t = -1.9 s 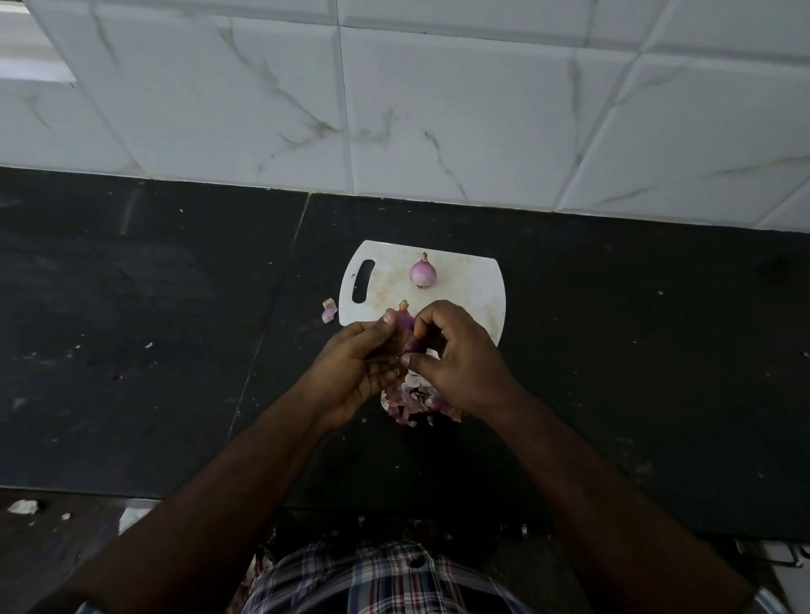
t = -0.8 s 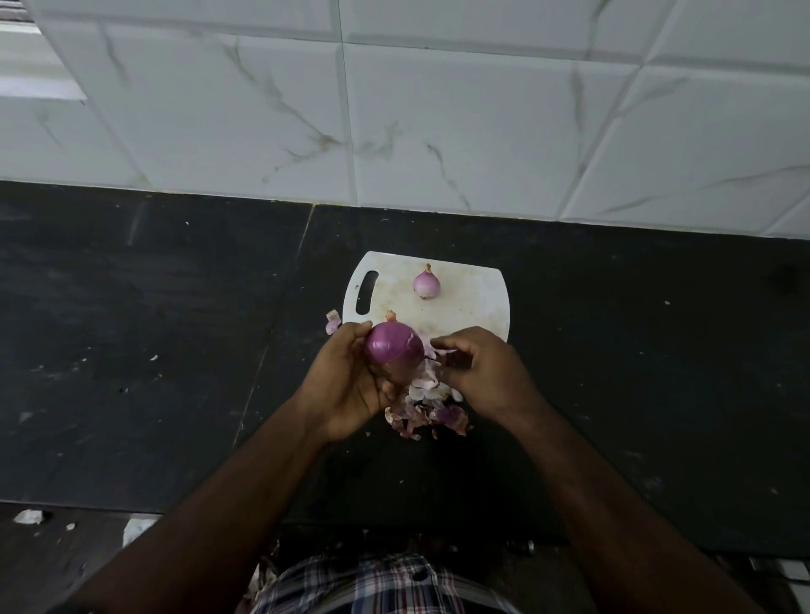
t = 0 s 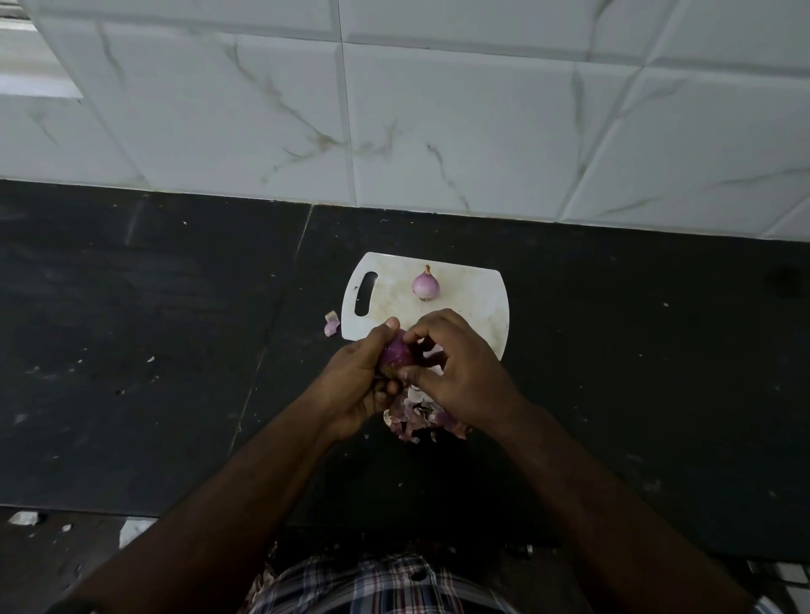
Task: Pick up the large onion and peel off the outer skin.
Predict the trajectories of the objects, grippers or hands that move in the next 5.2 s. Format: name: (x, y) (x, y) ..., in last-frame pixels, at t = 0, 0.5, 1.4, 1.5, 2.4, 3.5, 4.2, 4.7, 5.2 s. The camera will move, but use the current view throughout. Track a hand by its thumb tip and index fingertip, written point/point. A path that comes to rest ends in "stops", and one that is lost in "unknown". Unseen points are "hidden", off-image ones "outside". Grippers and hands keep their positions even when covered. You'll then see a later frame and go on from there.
large red onion: (397, 354) (404, 348) (402, 324) (400, 320) (394, 331) (397, 354) (397, 366) (402, 364) (401, 357)
left hand: (398, 322)/(415, 352) (407, 312)/(415, 346) (403, 296)/(417, 327) (403, 299)/(415, 317) (390, 327)/(397, 310) (403, 364)/(407, 324) (408, 390)/(415, 335) (413, 397)/(420, 335) (415, 382)/(413, 327)
right hand: (399, 373)/(403, 343) (402, 367)/(414, 351) (422, 335)/(420, 329) (422, 331)/(422, 330) (420, 342)/(427, 318) (417, 364)/(413, 334) (414, 376)/(411, 346) (420, 374)/(418, 351) (422, 354)/(418, 338)

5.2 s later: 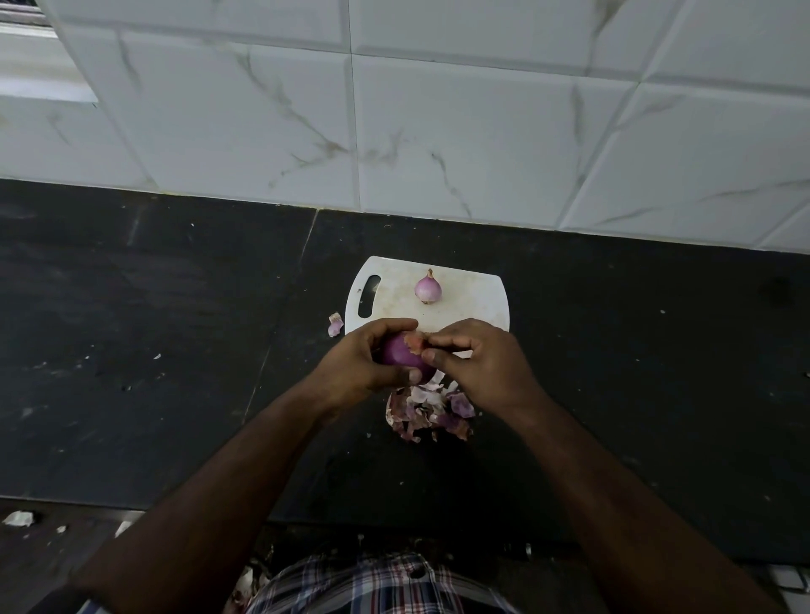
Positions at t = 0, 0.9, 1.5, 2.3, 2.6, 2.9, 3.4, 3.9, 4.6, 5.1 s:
large red onion: (405, 356) (399, 354) (404, 353) (398, 356) (398, 359) (404, 359) (388, 349) (391, 349) stops
left hand: (418, 380)/(417, 327) (396, 364)/(404, 329) (409, 358)/(407, 331) (406, 350)/(411, 328) (406, 361)/(406, 333) (412, 365)/(415, 332) (410, 351)/(405, 328) (407, 359)/(406, 322) (389, 323)/(415, 323) (388, 322)/(422, 338)
right hand: (425, 353)/(422, 338) (435, 359)/(437, 333) (415, 361)/(415, 320) (430, 351)/(413, 322) (427, 355)/(415, 337) (439, 341)/(431, 323) (436, 342)/(428, 316) (462, 335)/(457, 322) (411, 334)/(415, 318) (429, 328)/(422, 330)

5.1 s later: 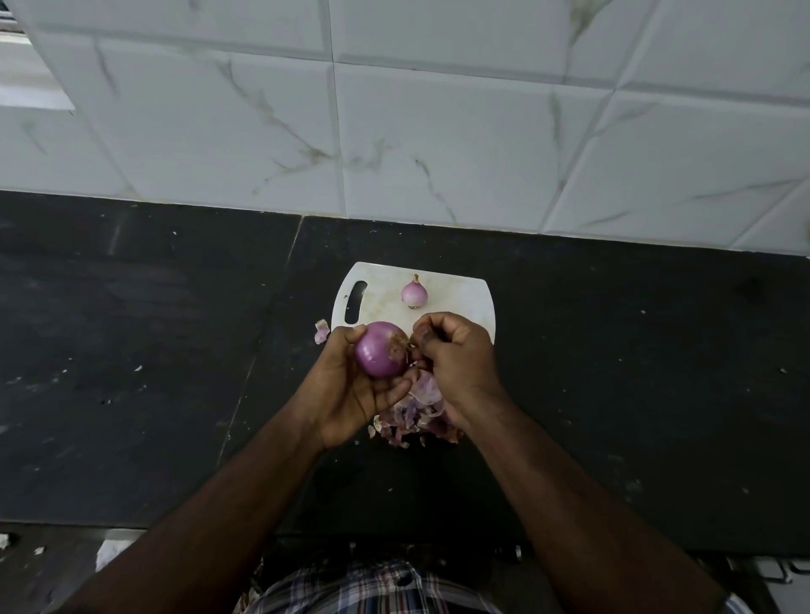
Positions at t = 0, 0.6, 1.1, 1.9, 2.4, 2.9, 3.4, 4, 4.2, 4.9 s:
large red onion: (382, 349) (399, 345) (385, 351) (397, 353) (394, 350) (389, 340) (387, 343) (386, 350) stops
left hand: (374, 328)/(409, 343) (385, 314)/(418, 345) (370, 319)/(411, 353) (382, 322)/(412, 353) (381, 321)/(409, 352) (371, 318)/(397, 333) (371, 317)/(402, 342) (386, 339)/(394, 327) (412, 357)/(402, 322) (406, 388)/(397, 330)
right hand: (416, 332)/(409, 335) (419, 331)/(417, 332) (411, 350)/(405, 319) (435, 324)/(424, 328) (414, 336)/(408, 335) (439, 339)/(428, 332) (404, 339)/(402, 333) (413, 338)/(404, 343) (421, 341)/(415, 343) (389, 357)/(391, 318)

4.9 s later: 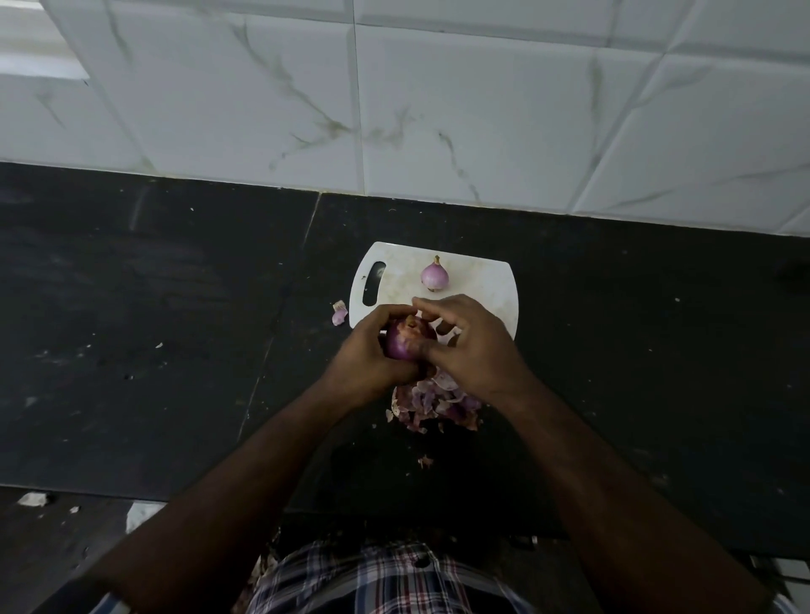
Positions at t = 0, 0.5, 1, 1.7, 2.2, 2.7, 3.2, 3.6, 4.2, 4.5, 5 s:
large red onion: (409, 339) (402, 356) (406, 349) (398, 345) (388, 339) (401, 347) (397, 345) (401, 340) (403, 336) (407, 336) (402, 326)
left hand: (426, 375)/(417, 315) (407, 390)/(412, 322) (410, 385)/(405, 318) (420, 375)/(403, 309) (421, 364)/(393, 314) (415, 355)/(422, 328) (408, 366)/(412, 319) (419, 367)/(415, 313) (426, 361)/(415, 309) (417, 363)/(425, 310) (424, 353)/(409, 298)
right hand: (409, 344)/(411, 302) (441, 316)/(430, 319) (418, 349)/(413, 329) (446, 333)/(439, 314) (449, 322)/(444, 319) (420, 332)/(416, 313) (415, 337)/(418, 332) (424, 326)/(421, 303) (430, 330)/(435, 301) (430, 323)/(431, 296) (438, 311)/(442, 291)

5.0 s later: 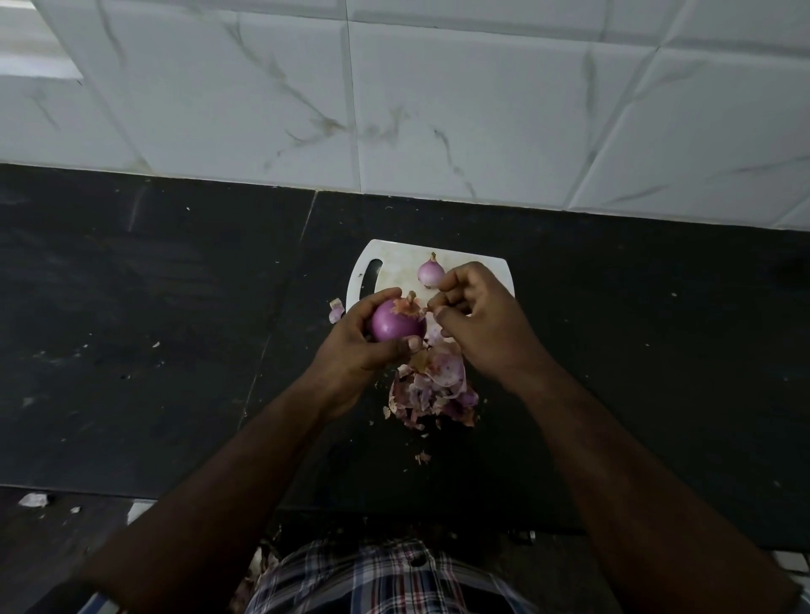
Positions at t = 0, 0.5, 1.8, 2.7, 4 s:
large red onion: (397, 323) (400, 322) (407, 333) (414, 334) (394, 310)
left hand: (419, 350)/(405, 295) (430, 350)/(406, 287) (422, 361)/(417, 310) (427, 371)/(423, 306) (413, 348)/(393, 283)
right hand: (433, 307)/(436, 287) (416, 311)/(431, 295) (430, 317)/(431, 321) (444, 311)/(448, 290) (441, 314)/(436, 296)

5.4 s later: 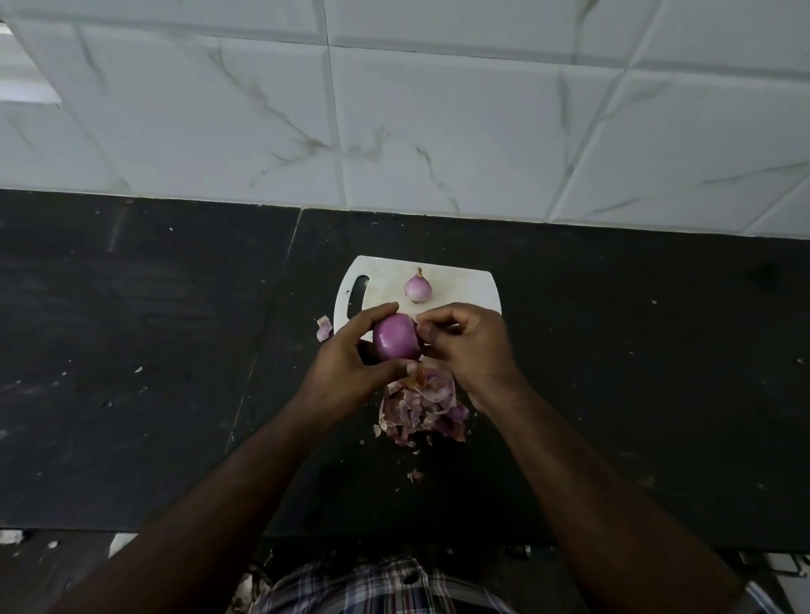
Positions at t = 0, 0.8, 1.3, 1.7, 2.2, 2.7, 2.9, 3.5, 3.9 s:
large red onion: (396, 338) (415, 334) (433, 331) (437, 329) (430, 337) (413, 335) (411, 336) (409, 346) (369, 337)
left hand: (414, 370)/(397, 306) (376, 324)/(389, 339) (410, 337)/(413, 317) (392, 332)/(406, 336) (445, 385)/(428, 310) (430, 372)/(428, 307) (431, 372)/(422, 305) (427, 385)/(414, 314) (386, 366)/(371, 318)
right hand: (419, 329)/(415, 317) (436, 343)/(433, 331) (446, 351)/(445, 335) (448, 350)/(446, 333) (433, 359)/(420, 343) (432, 328)/(424, 306) (431, 330)/(424, 316) (439, 334)/(427, 329) (455, 337)/(449, 344)

